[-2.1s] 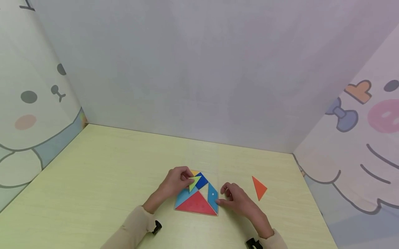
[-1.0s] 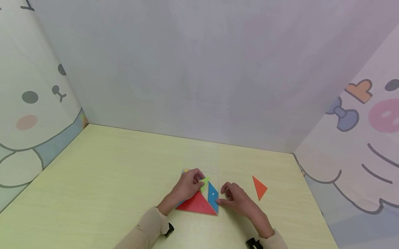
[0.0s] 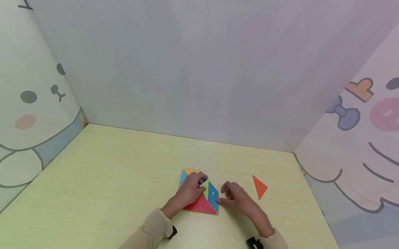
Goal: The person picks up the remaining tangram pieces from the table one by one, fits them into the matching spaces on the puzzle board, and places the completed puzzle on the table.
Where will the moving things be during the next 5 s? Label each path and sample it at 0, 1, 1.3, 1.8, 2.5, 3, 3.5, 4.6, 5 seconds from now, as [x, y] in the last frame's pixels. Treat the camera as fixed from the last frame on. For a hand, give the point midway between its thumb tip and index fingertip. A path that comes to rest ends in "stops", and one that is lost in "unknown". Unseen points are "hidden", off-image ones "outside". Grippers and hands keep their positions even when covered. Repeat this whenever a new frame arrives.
left hand: [207, 187] [208, 189] [208, 190] [209, 191] [210, 193] [201, 190] [191, 196] [185, 200] [184, 200]
right hand: [220, 200] [220, 200] [220, 200] [220, 198] [219, 197] [219, 197] [220, 198] [232, 189] [241, 185]

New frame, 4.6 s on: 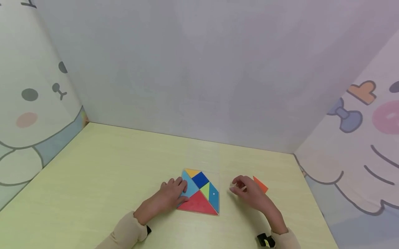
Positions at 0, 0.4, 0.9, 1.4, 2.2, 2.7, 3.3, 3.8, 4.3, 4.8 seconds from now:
right hand: [233, 190] [242, 186] [249, 184] [256, 185] [264, 189] [262, 190] [261, 190] [260, 189] [259, 187] [256, 185]

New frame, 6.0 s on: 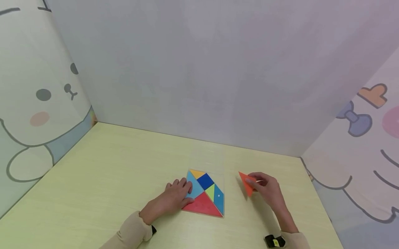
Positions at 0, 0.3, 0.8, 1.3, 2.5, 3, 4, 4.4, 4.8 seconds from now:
orange triangle tangram piece: [247, 183] [245, 182] [239, 183] [232, 182] [222, 182] [220, 181] stops
right hand: [249, 180] [245, 180] [239, 180] [232, 179] [221, 179] [218, 179] stops

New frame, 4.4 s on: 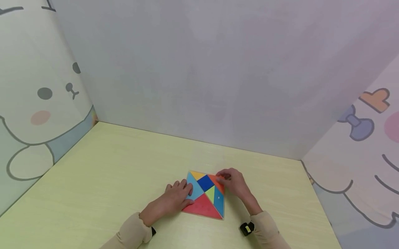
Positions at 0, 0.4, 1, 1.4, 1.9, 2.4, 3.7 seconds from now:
left hand: [191, 204] [191, 204] [191, 204] [190, 202] [184, 191] [176, 188] [171, 182]
right hand: [217, 180] [218, 181] [218, 182] [221, 184] [228, 187] [239, 191] [248, 193]

